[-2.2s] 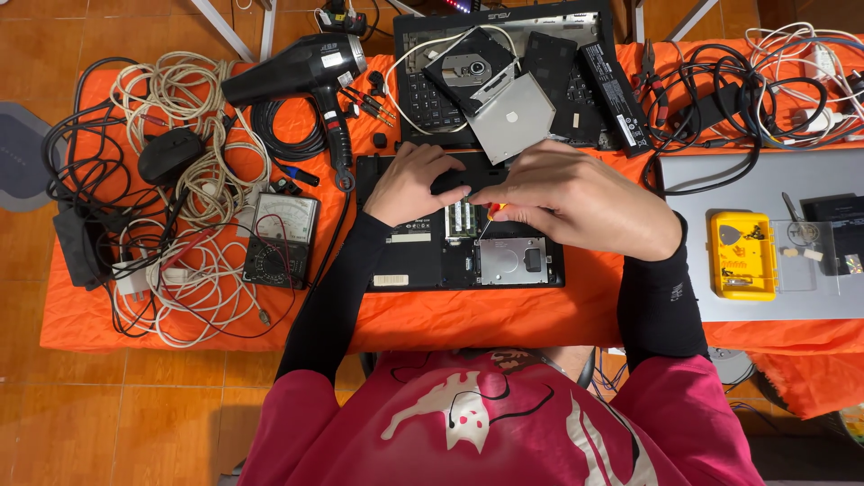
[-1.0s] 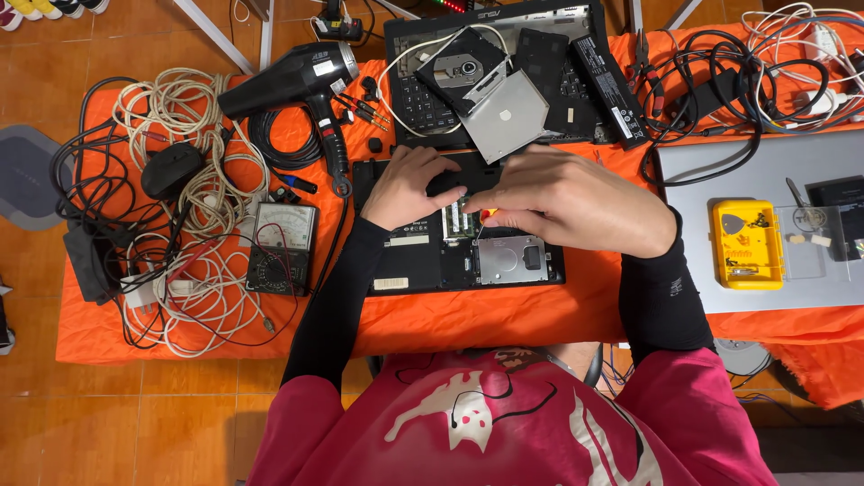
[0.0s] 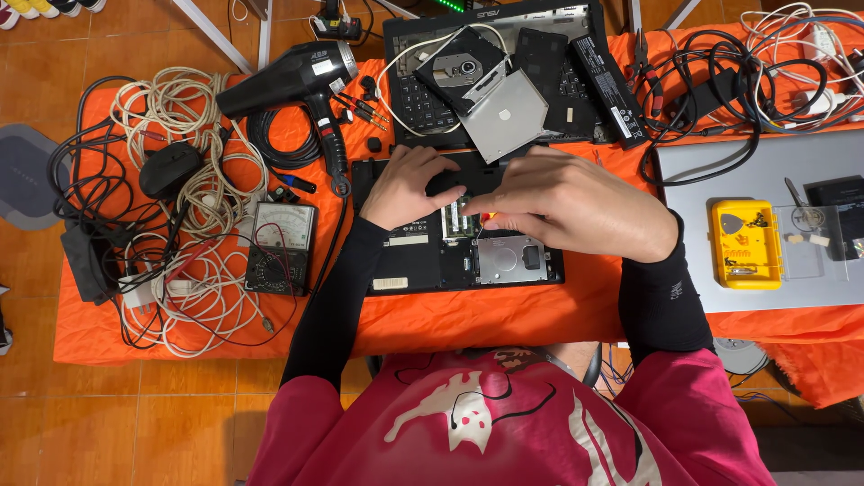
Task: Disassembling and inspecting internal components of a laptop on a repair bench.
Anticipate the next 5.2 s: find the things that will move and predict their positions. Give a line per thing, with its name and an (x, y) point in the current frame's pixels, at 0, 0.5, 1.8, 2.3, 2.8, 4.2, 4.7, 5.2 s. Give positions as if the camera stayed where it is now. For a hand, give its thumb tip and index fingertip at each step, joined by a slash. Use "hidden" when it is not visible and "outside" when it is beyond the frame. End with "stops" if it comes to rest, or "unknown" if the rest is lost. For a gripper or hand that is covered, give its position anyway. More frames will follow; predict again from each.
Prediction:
yellow and red screwdriver: (487, 217) (489, 213) (552, 193) outside outside outside (829, 282) (805, 256)
left hand: (463, 193)/(452, 170) (463, 194)/(453, 171) (464, 188)/(456, 169) (459, 197)/(453, 178) (448, 205)/(441, 191) (454, 243)/(415, 218) (463, 232)/(441, 195) (457, 212)/(438, 169)
right hand: (494, 232)/(472, 209) (494, 227)/(476, 205) (557, 203)/(562, 162) outside outside outside outside (839, 284)/(821, 271)

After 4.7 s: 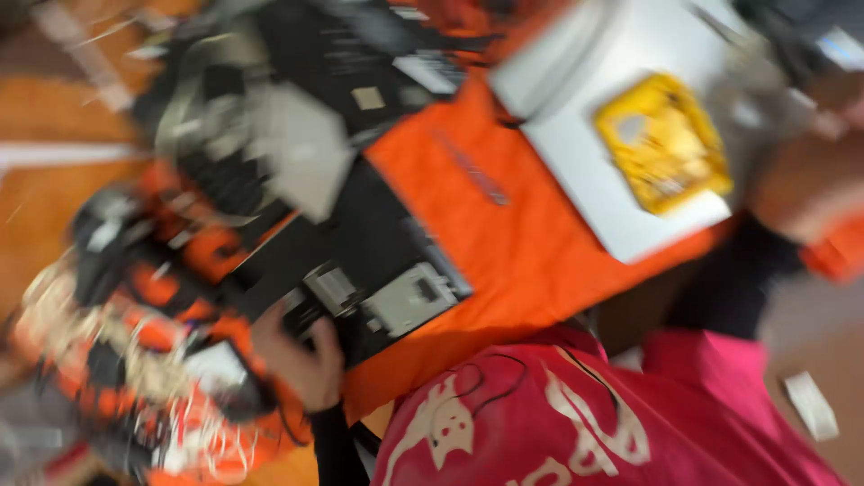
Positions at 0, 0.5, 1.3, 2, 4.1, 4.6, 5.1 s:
yellow and red screwdriver: (720, 96) (702, 52) (508, 241) (444, 290) (428, 288) (427, 295) (427, 298)
left hand: (323, 318)/(279, 303) (281, 352)/(232, 334) (257, 310)/(232, 287) (284, 292)/(262, 277) unknown
right hand: (855, 118)/(821, 105) (746, 68)/(723, 62) (553, 242)/(545, 217) (468, 286)/(460, 264) (447, 283)/(440, 264) (446, 289)/(440, 274) (444, 291)/(439, 277)

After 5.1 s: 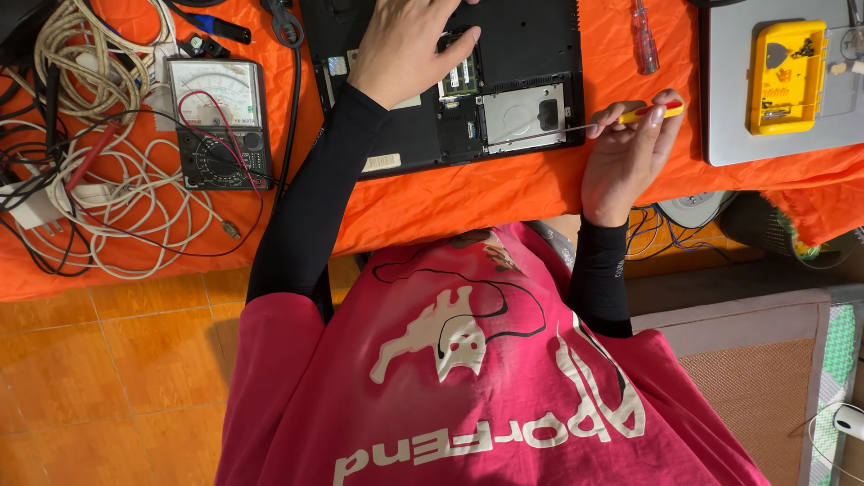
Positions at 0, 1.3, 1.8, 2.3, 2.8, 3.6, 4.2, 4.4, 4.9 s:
yellow and red screwdriver: (616, 121) (531, 134) (527, 132) (531, 149) (536, 148) (543, 141) (551, 140) stops
left hand: (469, 32)/(462, 3) (470, 32)/(464, 2) (476, 29)/outside (480, 26)/outside (478, 21)/outside (482, 11)/outside (483, 6)/outside stops
right hand: (662, 110)/(650, 103) (505, 140)/(537, 115) (517, 133)/(524, 107) (530, 153)/(536, 135) (543, 153)/(543, 132) (552, 142)/(553, 121) (555, 143)/(559, 121) (558, 143)/(563, 121) (564, 141)/(568, 118)

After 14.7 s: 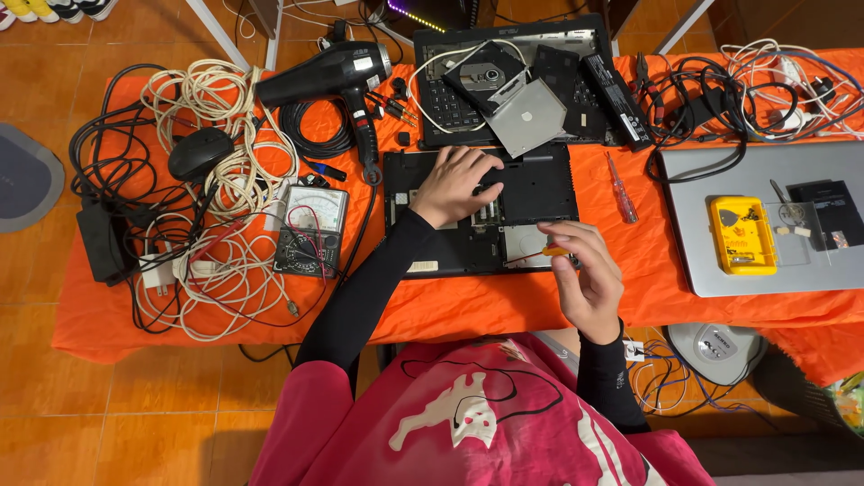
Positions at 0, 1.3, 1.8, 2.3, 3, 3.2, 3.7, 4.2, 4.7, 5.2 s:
yellow and red screwdriver: (548, 251) (545, 255) (545, 254) (546, 252) (547, 248) (547, 243) (540, 233) (593, 224) (724, 225) (822, 284)
left hand: (500, 187)/(496, 167) (499, 188)/(495, 169) (499, 189)/(495, 170) (500, 191)/(495, 171) (500, 192)/(494, 173) (501, 193)/(494, 174) (490, 195)/(486, 178) (484, 196)/(484, 178) (490, 195)/(486, 175) (494, 197)/(493, 174)
right hand: (551, 255)/(553, 239) (546, 256)/(555, 240) (546, 257)/(556, 238) (547, 257)/(558, 240) (549, 251)/(558, 236) (549, 246)/(560, 227) (536, 233)/(549, 213) (587, 224)/(629, 197) (776, 240)/(768, 223) outside/(858, 291)

